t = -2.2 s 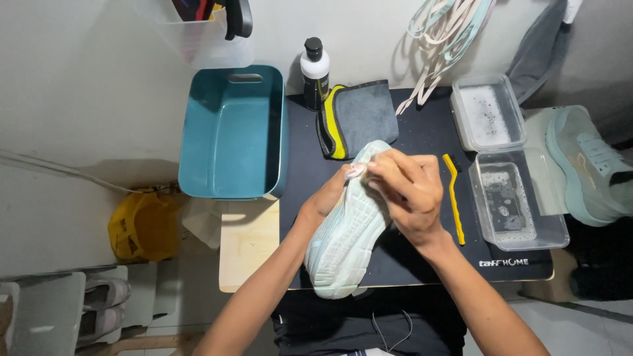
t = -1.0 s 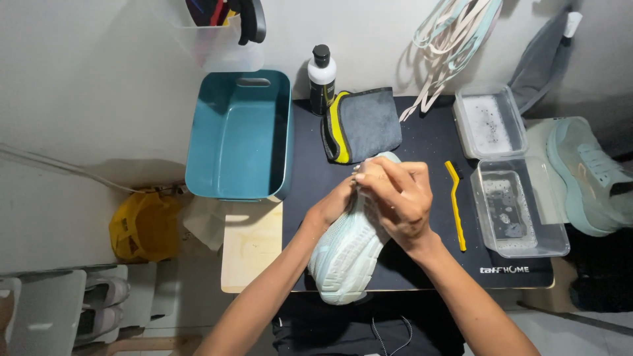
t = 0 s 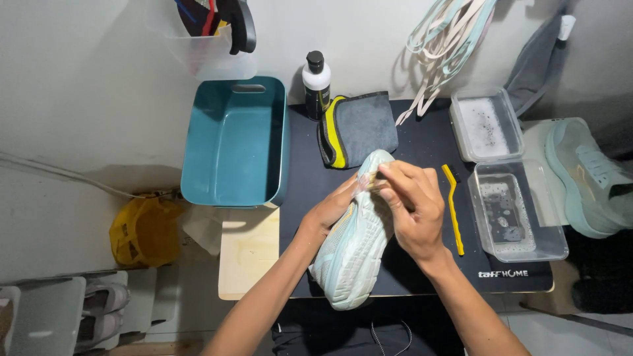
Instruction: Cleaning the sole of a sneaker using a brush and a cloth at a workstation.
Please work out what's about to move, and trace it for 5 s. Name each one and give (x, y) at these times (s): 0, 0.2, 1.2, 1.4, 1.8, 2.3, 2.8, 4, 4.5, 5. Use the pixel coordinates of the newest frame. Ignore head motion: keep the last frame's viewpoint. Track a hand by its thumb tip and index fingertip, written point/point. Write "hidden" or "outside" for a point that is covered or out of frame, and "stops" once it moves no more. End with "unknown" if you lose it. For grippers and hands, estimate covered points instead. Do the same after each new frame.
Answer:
pale mint sneaker: (357, 231) (353, 223) (359, 229) (356, 223) (359, 229) (358, 220) (354, 216) (356, 212) (365, 205) (383, 176)
small wooden scrub brush: (384, 182) (380, 190) (366, 182) (364, 184) (369, 187) (393, 185) (378, 200) (359, 225) (394, 196) (351, 242)
left hand: (369, 185)/(383, 164) (363, 174)/(377, 159) (374, 174)/(381, 152) (372, 170)/(387, 161) (368, 172)/(386, 158) (352, 159)/(369, 159) (355, 164)/(376, 165) (355, 160)/(376, 166) (373, 209)/(376, 173) (381, 164)/(386, 145)
right hand: (382, 188)/(383, 166) (375, 198)/(375, 180) (360, 194)/(363, 175) (353, 196)/(355, 180) (359, 195)/(361, 177) (382, 185)/(385, 170) (366, 204)/(366, 188) (347, 226)/(349, 211) (380, 193)/(390, 179) (343, 250)/(344, 235)

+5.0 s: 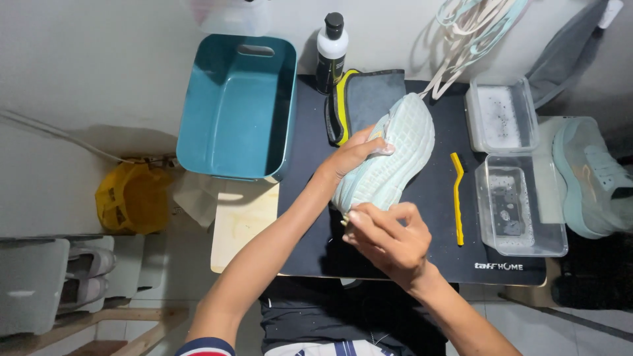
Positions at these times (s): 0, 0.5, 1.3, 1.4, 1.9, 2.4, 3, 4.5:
small wooden scrub brush: (356, 223) (349, 219) (364, 210) (387, 184) (384, 191) (402, 166) (410, 176) (379, 195)
left hand: (389, 146)/(396, 126) (383, 149)/(396, 139) (379, 143)/(389, 133) (382, 146)/(392, 136) (382, 144)/(390, 132) (386, 141)/(393, 129) (386, 146)/(393, 135) (389, 147)/(392, 141)
right hand: (347, 231)/(350, 215) (339, 223)/(336, 221) (352, 214)/(349, 212) (378, 186)/(377, 174) (369, 197)/(393, 178) (384, 161)/(395, 153) (389, 172)/(399, 163) (371, 199)/(374, 190)

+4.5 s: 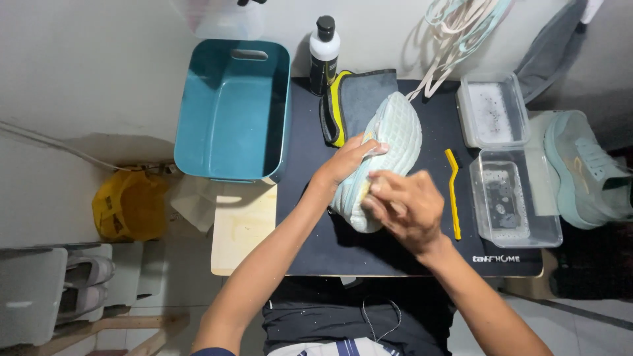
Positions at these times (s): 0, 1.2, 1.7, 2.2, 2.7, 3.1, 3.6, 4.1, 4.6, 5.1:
small wooden scrub brush: (376, 194) (385, 179) (362, 219) (376, 205) (401, 178) (356, 221) (375, 218) (350, 234) (409, 210) (380, 194)
left hand: (384, 147)/(387, 142) (378, 150)/(383, 150) (366, 143)/(365, 139) (357, 142)/(358, 141) (365, 142)/(364, 144) (367, 140)/(367, 146) (366, 137)/(367, 142) (368, 134)/(368, 141) (366, 140)/(368, 137) (388, 150)/(388, 137)
right hand: (368, 199)/(371, 190) (374, 183)/(379, 171) (353, 225)/(352, 219) (359, 212)/(367, 202) (383, 169)/(394, 162) (346, 230)/(344, 224) (373, 226)/(367, 223) (338, 243)/(330, 243) (401, 215)/(400, 209) (370, 193)/(371, 187)

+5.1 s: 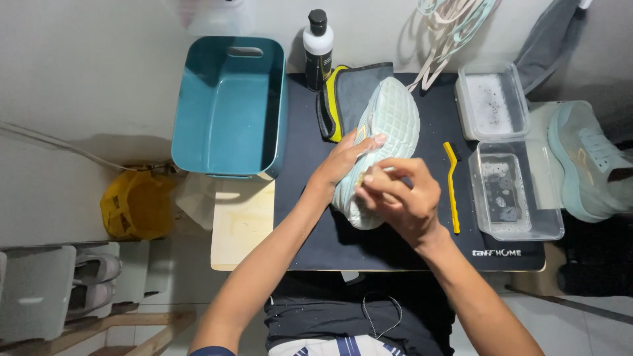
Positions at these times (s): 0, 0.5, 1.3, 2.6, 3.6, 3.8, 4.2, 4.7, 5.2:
pale mint sneaker: (379, 151) (377, 148) (376, 146) (368, 144) (373, 148) (377, 151) (382, 165) (370, 177) (362, 170)
small wooden scrub brush: (374, 185) (357, 188) (369, 185) (388, 162) (365, 190) (364, 186) (437, 110) (417, 129) (399, 114)
left hand: (383, 141)/(384, 128) (380, 136)/(385, 129) (387, 126)/(392, 118) (368, 126)/(371, 119) (379, 130)/(385, 127) (379, 133)/(386, 132) (382, 141)/(394, 138) (373, 145)/(383, 140) (359, 115)/(378, 118)
right hand: (363, 183)/(363, 177) (344, 191)/(343, 186) (358, 187)/(360, 180) (369, 152)/(383, 149) (346, 189)/(358, 185) (351, 185)/(354, 179) (433, 92)/(447, 82) (405, 110)/(417, 98) (395, 105)/(394, 90)

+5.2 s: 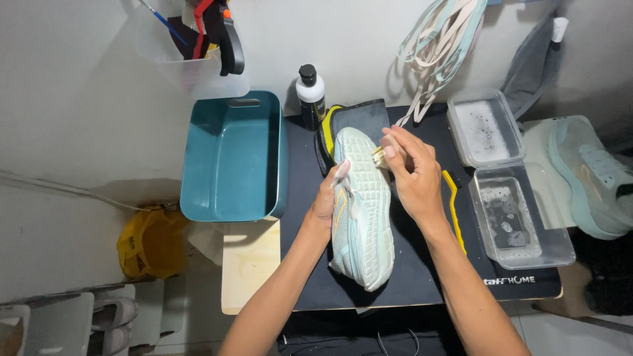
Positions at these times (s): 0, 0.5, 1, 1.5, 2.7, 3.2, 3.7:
small wooden scrub brush: (392, 154) (379, 165) (384, 161) (381, 164) (399, 152) stops
left hand: (354, 157)/(373, 157) (347, 172)/(358, 169) (352, 161)/(376, 162) (352, 159)/(375, 165) (360, 164)/(379, 162) (348, 172)/(360, 164) (337, 163)/(365, 156)
right hand: (386, 147)/(386, 132) (369, 168)/(374, 151) (371, 164)/(379, 148) (367, 168)/(375, 153) (383, 155)/(394, 141) (379, 160)/(389, 143) (385, 163)/(393, 149)

